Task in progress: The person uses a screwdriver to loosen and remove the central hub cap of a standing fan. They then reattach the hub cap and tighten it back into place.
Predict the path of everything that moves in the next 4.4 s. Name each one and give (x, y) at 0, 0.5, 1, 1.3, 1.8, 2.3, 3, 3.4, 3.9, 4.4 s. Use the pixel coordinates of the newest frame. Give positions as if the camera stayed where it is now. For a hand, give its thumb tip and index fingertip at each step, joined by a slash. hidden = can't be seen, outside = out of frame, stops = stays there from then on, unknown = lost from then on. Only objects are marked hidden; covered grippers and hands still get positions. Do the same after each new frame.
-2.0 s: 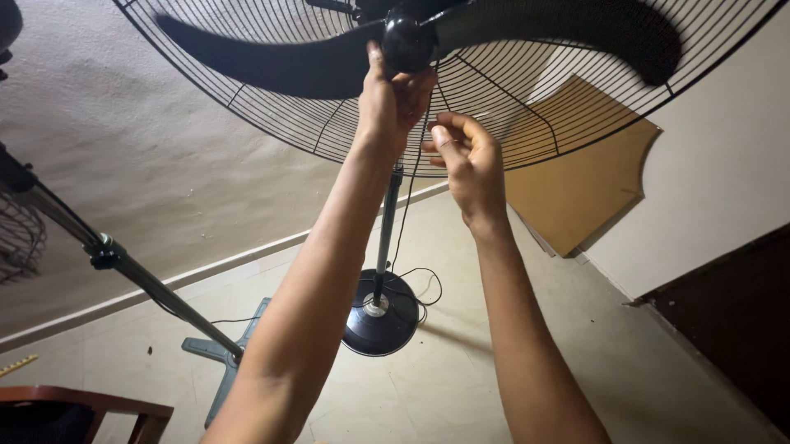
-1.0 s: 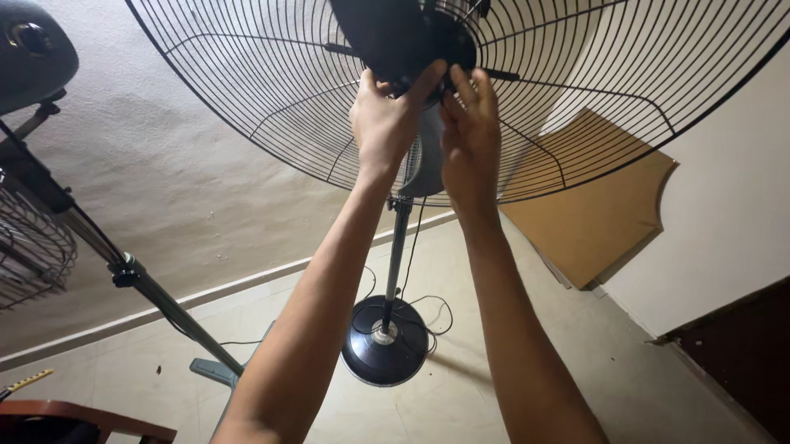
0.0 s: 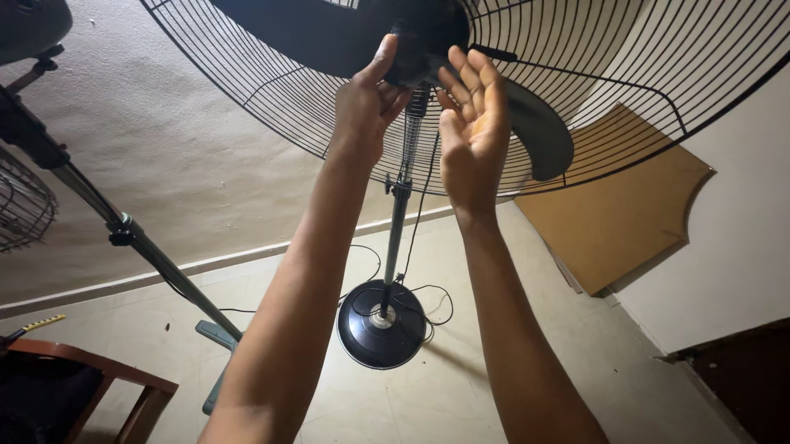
black fan blade with central hub: (409, 62) (405, 84) stops
left hand: (388, 48)/(404, 63) (214, 156)/(298, 106) outside/(87, 229) outside outside outside outside outside outside outside
right hand: (449, 119)/(475, 52) (472, 123)/(407, 100) (303, 208)/(205, 209) (130, 287)/(13, 301) outside outside outside outside outside outside

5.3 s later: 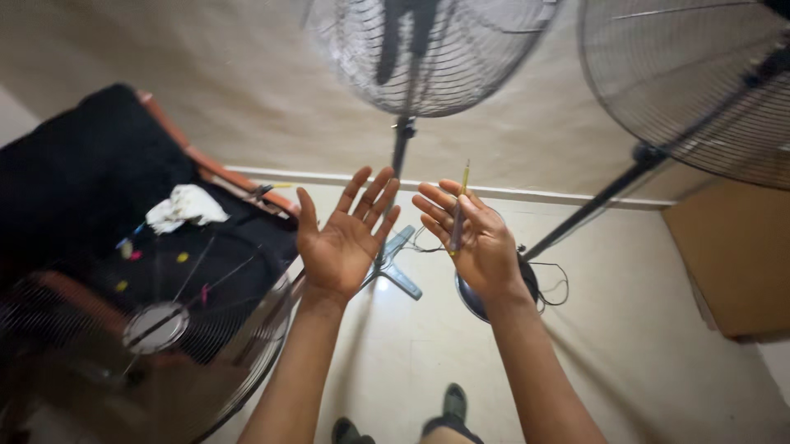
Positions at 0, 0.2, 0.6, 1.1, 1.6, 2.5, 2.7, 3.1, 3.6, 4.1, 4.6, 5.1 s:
yellow-shafted screwdriver with clear handle: (460, 212) (585, 209) (780, 172) outside outside outside outside outside outside outside outside outside
left hand: (295, 186)/(368, 165) (397, 160)/(469, 144) (583, 111)/(642, 108) outside/(745, 13) outside outside outside outside outside outside outside outside
right hand: (469, 193)/(443, 181) (562, 190)/(532, 173) (729, 162)/(693, 142) outside outside outside outside outside outside outside outside outside

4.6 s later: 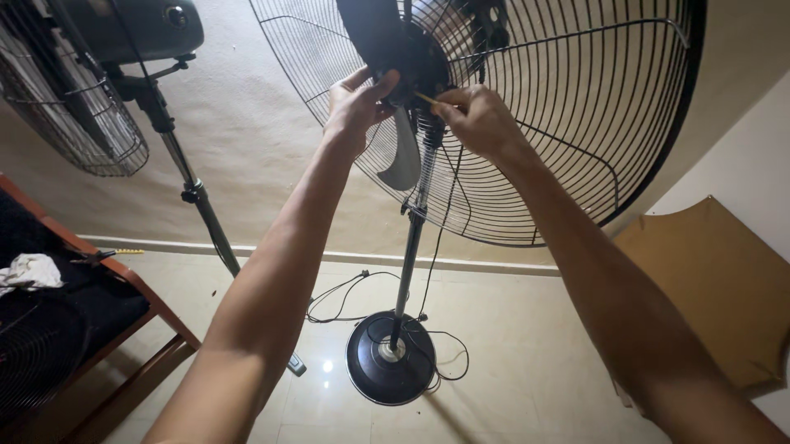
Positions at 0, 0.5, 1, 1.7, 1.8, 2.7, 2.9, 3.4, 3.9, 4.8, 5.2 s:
black fan blade with central hub: (390, 86) (398, 89) (414, 85) (442, 83) (441, 86) (447, 82) stops
yellow-shafted screwdriver with clear handle: (442, 106) (444, 100) (462, 81) (493, 60) (489, 63) (498, 49) (499, 53) (498, 46) (495, 48) (489, 36) (485, 42)
left hand: (394, 76)/(388, 64) (390, 74)/(395, 76) (414, 71)/(408, 76) (440, 63)/(444, 79) (440, 66)/(443, 81) (447, 62)/(448, 79) (454, 65)/(452, 86) (455, 69)/(456, 88) (454, 66)/(457, 92) (446, 60)/(459, 82) (454, 61)/(458, 84)
right hand: (433, 103)/(431, 98) (448, 103)/(439, 78) (461, 76)/(460, 71) (493, 52)/(505, 43) (491, 53)/(508, 37) (504, 30)/(515, 21) (506, 27)/(522, 12) (519, 27)/(521, 15) (523, 31)/(522, 11) (512, 11)/outside (510, 22)/(493, 1)

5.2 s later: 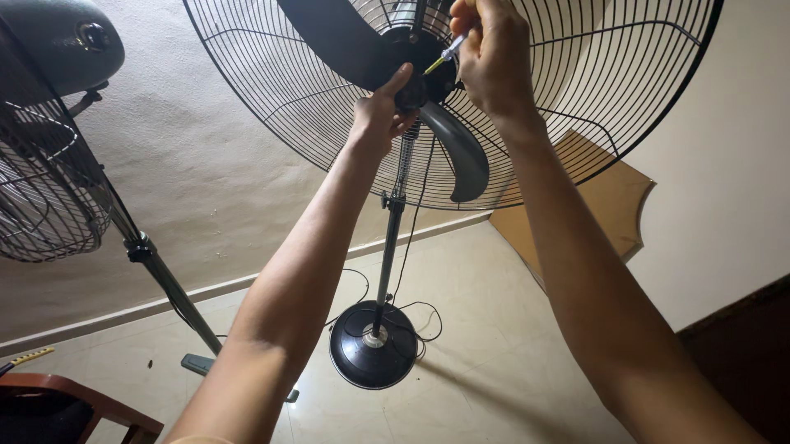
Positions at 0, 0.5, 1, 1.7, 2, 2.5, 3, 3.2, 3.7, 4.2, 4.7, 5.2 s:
yellow-shafted screwdriver with clear handle: (453, 49) (453, 53) (454, 55) (461, 59) (464, 49) (457, 49) (453, 46) (456, 47) (456, 42) (463, 30) hidden hidden
left hand: (408, 70)/(410, 90) (408, 70)/(412, 91) (407, 71)/(413, 92) (408, 72)/(412, 94) (409, 70)/(414, 92) (408, 73)/(415, 92) (409, 72)/(417, 92) (409, 73)/(417, 94) (412, 70)/(420, 93) (411, 71)/(418, 93) (414, 69)/(421, 83) (424, 73)/(417, 96)
right hand: (472, 29)/(458, 12) (468, 24)/(465, 11) (460, 26)/(473, 28) (466, 26)/(480, 34) (469, 36)/(485, 20) (459, 33)/(464, 27) (450, 33)/(459, 31) (459, 35)/(458, 24) (461, 18)/(471, 23) (494, 2)/(491, 24) (441, 39)/outside (453, 46)/outside

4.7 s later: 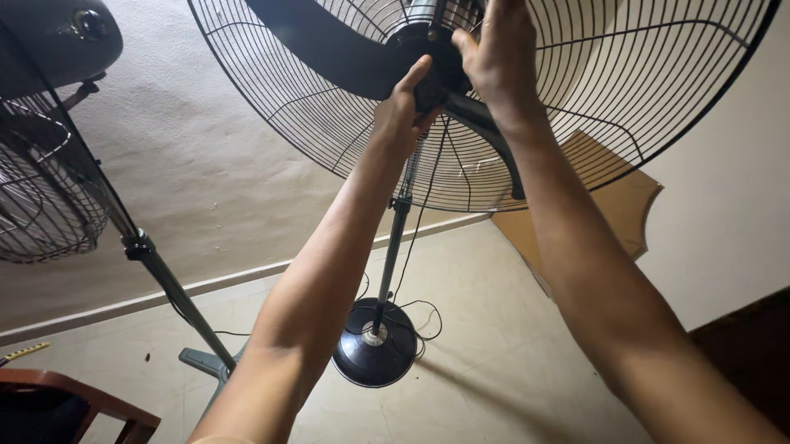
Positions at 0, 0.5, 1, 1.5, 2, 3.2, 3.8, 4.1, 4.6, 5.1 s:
left hand: (423, 61)/(429, 76) (434, 65)/(424, 89) (433, 60)/(428, 78) (440, 63)/(429, 85) (422, 64)/(428, 83) (420, 65)/(436, 84) (422, 65)/(437, 88) (425, 67)/(437, 95) (421, 62)/(435, 92) (428, 61)/(428, 79)
right hand: (452, 29)/outside (464, 37)/outside (451, 36)/outside (456, 29)/outside (451, 32)/outside outside outside outside/(491, 0) outside/(497, 11) outside/(510, 8)

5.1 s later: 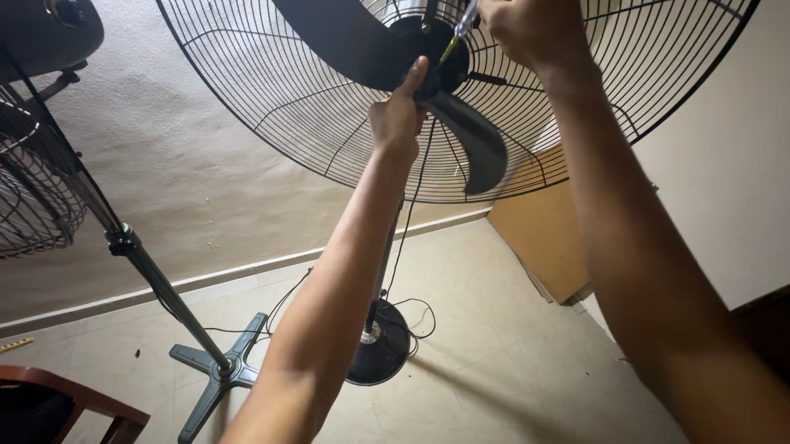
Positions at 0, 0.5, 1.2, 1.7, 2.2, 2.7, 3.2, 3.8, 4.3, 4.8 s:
black fan blade with central hub: (423, 81) (414, 82) (397, 90) (388, 89) (388, 89) (384, 89) (380, 87) (387, 96) (386, 91) (390, 87)
yellow-shafted screwdriver with clear handle: (464, 23) (480, 55) (467, 78) (459, 71) (460, 66) (458, 72) (458, 70) (481, 93) (434, 74) (445, 75)
left hand: (421, 66)/(422, 84) (411, 65)/(418, 82) (401, 73)/(389, 75) (389, 69)/(379, 74) (389, 69)/(379, 71) (385, 69)/(376, 73) (386, 73)/(371, 74) (377, 78)/(381, 86) (389, 87)/(375, 102) (390, 80)/(382, 99)
right hand: outside/(502, 16) (511, 35)/(500, 36) (480, 73)/(479, 72) (471, 49)/(470, 51) (470, 46)/(470, 55) (467, 73)/(464, 63) (464, 75)/(466, 61) (464, 65)/(457, 75) (411, 78)/(418, 80) (419, 89)/(423, 82)

